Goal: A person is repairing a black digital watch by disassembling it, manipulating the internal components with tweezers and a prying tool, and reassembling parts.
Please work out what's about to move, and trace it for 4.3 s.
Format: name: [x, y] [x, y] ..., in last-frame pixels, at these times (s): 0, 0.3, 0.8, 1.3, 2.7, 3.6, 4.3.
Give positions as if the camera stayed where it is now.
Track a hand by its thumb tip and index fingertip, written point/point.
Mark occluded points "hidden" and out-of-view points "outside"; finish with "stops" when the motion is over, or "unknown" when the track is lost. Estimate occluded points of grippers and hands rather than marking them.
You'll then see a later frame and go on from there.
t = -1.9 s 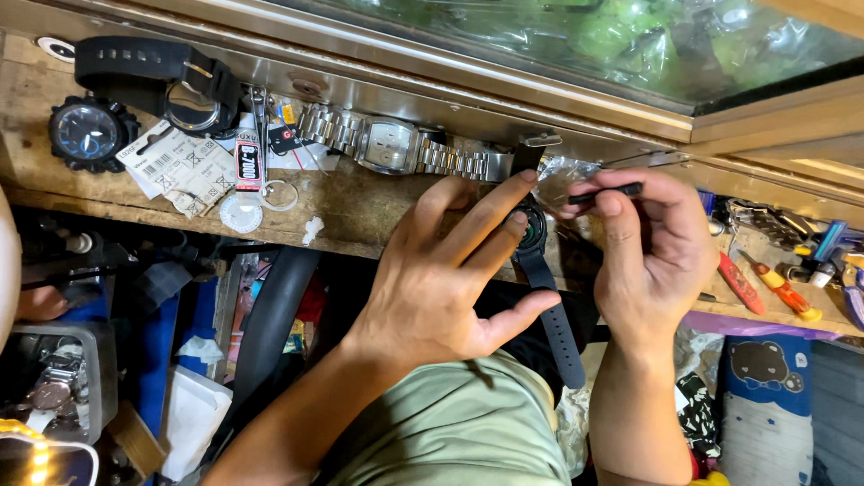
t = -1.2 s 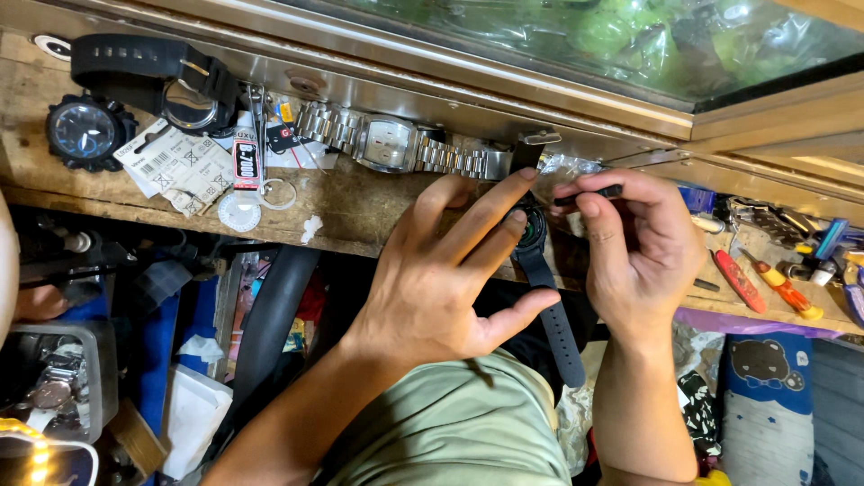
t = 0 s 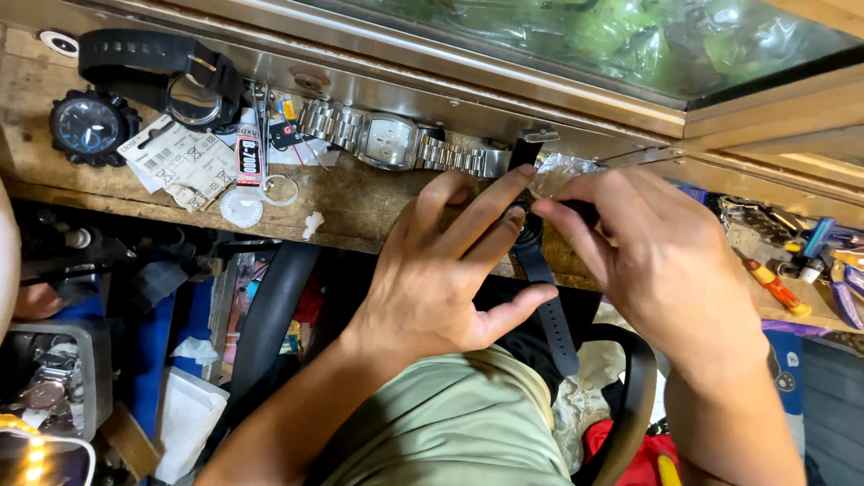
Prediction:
small black screwdriver: [572, 207] [562, 205] [548, 202] [549, 200] hidden [634, 231] hidden
black tweezers: [696, 278] [696, 278] [696, 278] [696, 278] [696, 278] [696, 278] [607, 255]
right hand: [546, 207]/[580, 203] [533, 202]/[578, 213] [590, 288]/[586, 215] [569, 246]/[586, 203] [545, 219]/[582, 210] [614, 242]/[624, 222] [617, 260]/[632, 238]

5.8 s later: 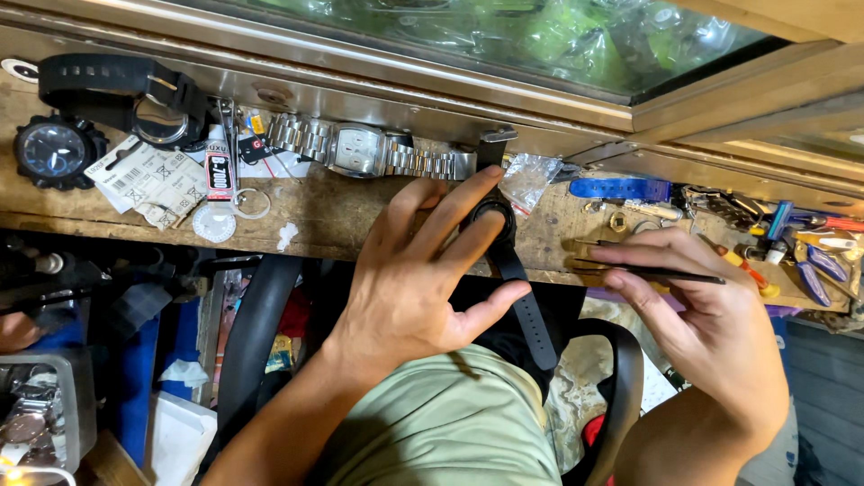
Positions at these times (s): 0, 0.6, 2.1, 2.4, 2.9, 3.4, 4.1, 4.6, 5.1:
black tweezers: [648, 271] [644, 235] [606, 244] [601, 244] [598, 239] stops
left hand: [527, 284]/[491, 227] [527, 285]/[501, 227] [526, 285]/[502, 225] [527, 284]/[503, 223] [527, 285]/[501, 213] [527, 284]/[509, 212] stops
right hand: [614, 277]/[601, 261] [617, 226]/[621, 219] [581, 236]/[590, 230] [574, 234]/[582, 232] [574, 229]/[578, 227] stops

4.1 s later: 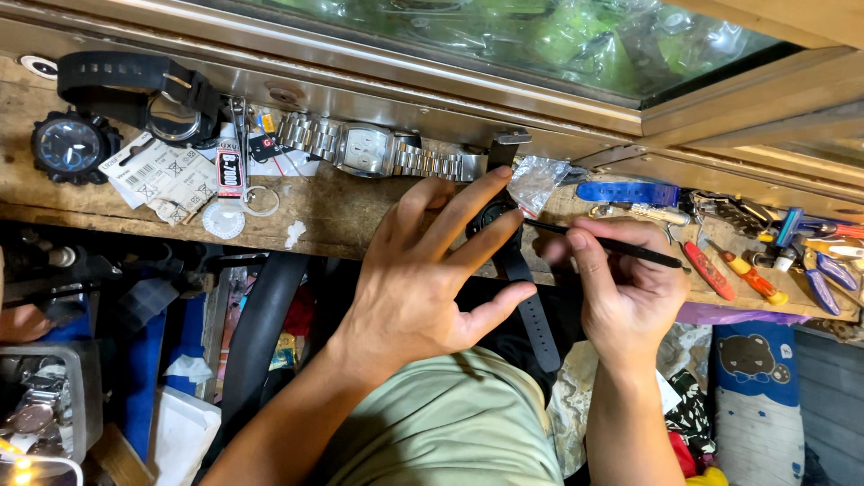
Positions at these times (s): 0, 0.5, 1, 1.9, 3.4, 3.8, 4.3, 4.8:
small black screwdriver: [611, 244] [611, 244] [611, 244] [611, 244] [611, 244] [630, 236] [669, 217] [603, 207]
black tweezers: [602, 242] [602, 244] [602, 244] [601, 243] [595, 265] stops
right hand: [575, 233]/[582, 229] [574, 234]/[581, 230] [576, 233]/[583, 229] [577, 232]/[584, 228] [577, 273]/[584, 266] [636, 256]/[647, 235] [676, 230]/[694, 219] [610, 208]/[624, 196]

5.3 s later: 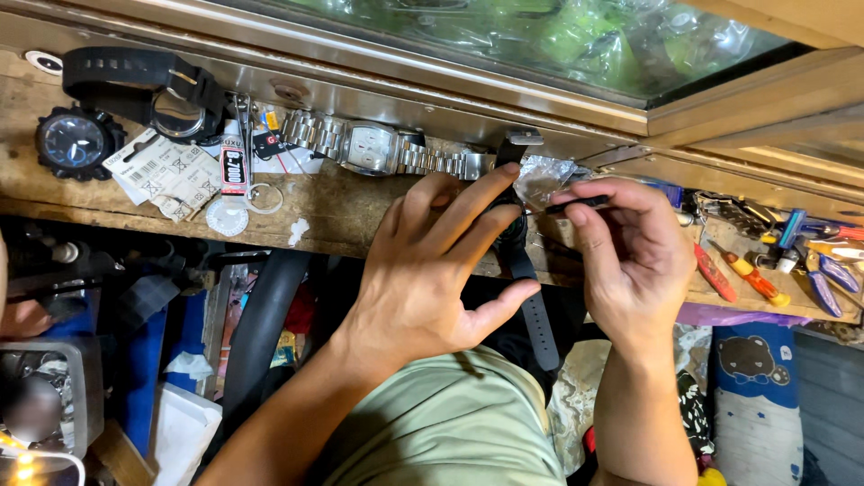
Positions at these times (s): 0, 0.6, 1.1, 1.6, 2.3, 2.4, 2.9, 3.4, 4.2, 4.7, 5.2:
small black screwdriver: [576, 204] [573, 203] [565, 213] [554, 222] [549, 215] [548, 214] [545, 209] [540, 212] [543, 209] [562, 207] [582, 204]
right hand: [577, 207]/[586, 190] [573, 206]/[583, 190] [562, 215]/[572, 203] [548, 238]/[553, 216] [522, 205]/[577, 221] [524, 207]/[576, 216] [537, 218]/[577, 215] [531, 223]/[571, 213] [538, 220]/[572, 210] [532, 215]/[580, 213] [579, 220]/[588, 203]

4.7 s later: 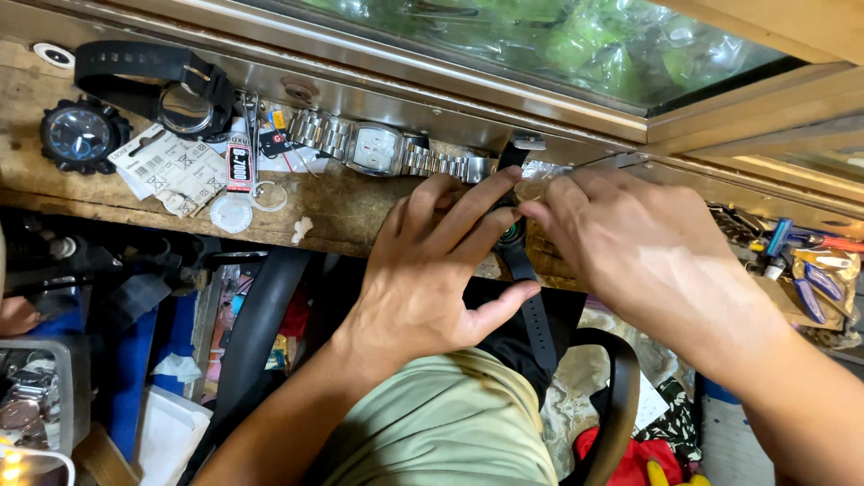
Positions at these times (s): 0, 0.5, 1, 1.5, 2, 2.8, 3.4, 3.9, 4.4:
small black screwdriver: [561, 210] [581, 208] [634, 244] [631, 248] [631, 248] hidden hidden hidden hidden
black tweezers: [574, 255] [574, 255] [574, 255] [617, 267] [733, 286] [661, 236] [652, 243] [625, 251] [616, 250]
right hand: [531, 219]/[577, 218] [577, 224]/[585, 208] [630, 253]/[635, 235] [599, 282]/[610, 262] [690, 277]/[702, 270] [620, 223]/[634, 226] [613, 222]/[628, 230] [593, 234]/[608, 242] [584, 236]/[601, 245]

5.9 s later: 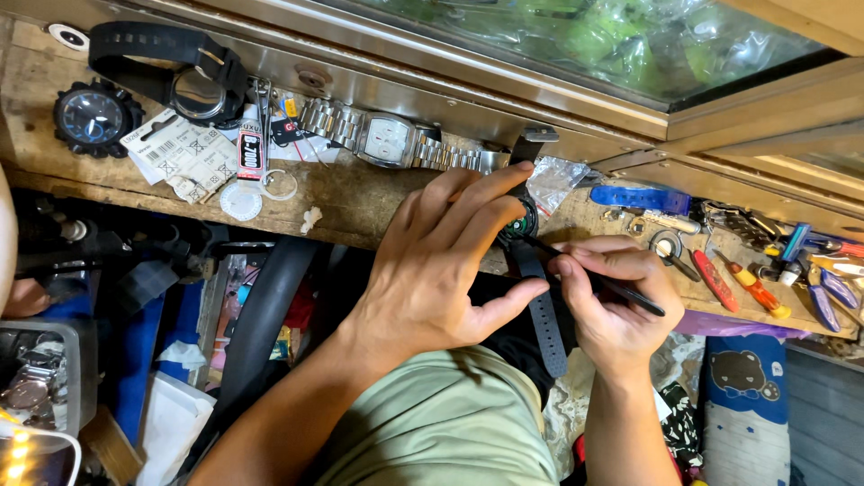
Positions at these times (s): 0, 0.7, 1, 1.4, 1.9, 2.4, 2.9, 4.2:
black tweezers: [597, 277] [591, 259] [590, 260] [589, 259] [588, 259] [671, 268] [678, 269] [668, 258]
right hand: [561, 261]/[582, 265] [556, 240]/[574, 242] [554, 239]/[571, 242] [554, 240]/[571, 243] [553, 242]/[569, 244] [633, 251]/[664, 256] [653, 242]/[677, 242] [654, 251]/[672, 252]

